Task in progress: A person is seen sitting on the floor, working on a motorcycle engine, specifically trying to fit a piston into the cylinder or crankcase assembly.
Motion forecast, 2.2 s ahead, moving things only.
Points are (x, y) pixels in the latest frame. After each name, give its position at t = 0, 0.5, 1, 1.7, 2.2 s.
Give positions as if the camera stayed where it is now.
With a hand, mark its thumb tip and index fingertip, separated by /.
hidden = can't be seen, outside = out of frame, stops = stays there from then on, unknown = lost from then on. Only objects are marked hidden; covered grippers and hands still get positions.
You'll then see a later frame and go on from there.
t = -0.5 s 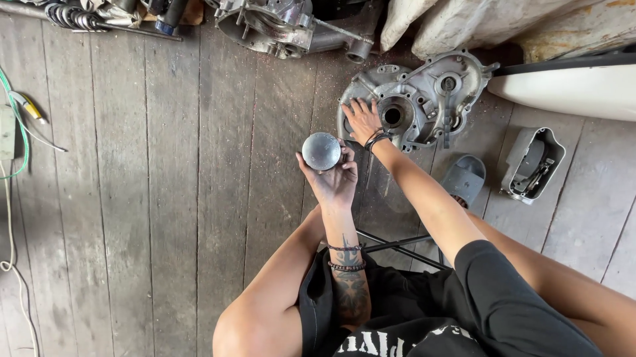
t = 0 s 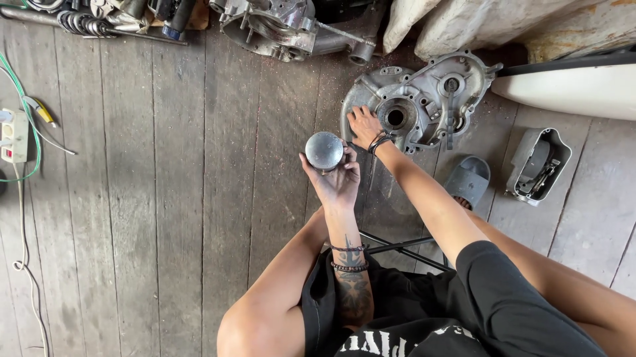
silver metal piston: (324, 151) (324, 147) (352, 135) (417, 199) (410, 189)
thin metal piston rings: hidden (359, 107) (405, 158) (490, 293) (477, 282)
left hand: (299, 153)/(333, 142) (296, 151)/(332, 140) (316, 143)/(363, 120) (368, 214)/(436, 196) (364, 203)/(426, 191)
right hand: (356, 136)/(351, 117) (346, 116)/(357, 100) (397, 179)/(393, 127) (481, 311)/(481, 276) (473, 309)/(462, 265)

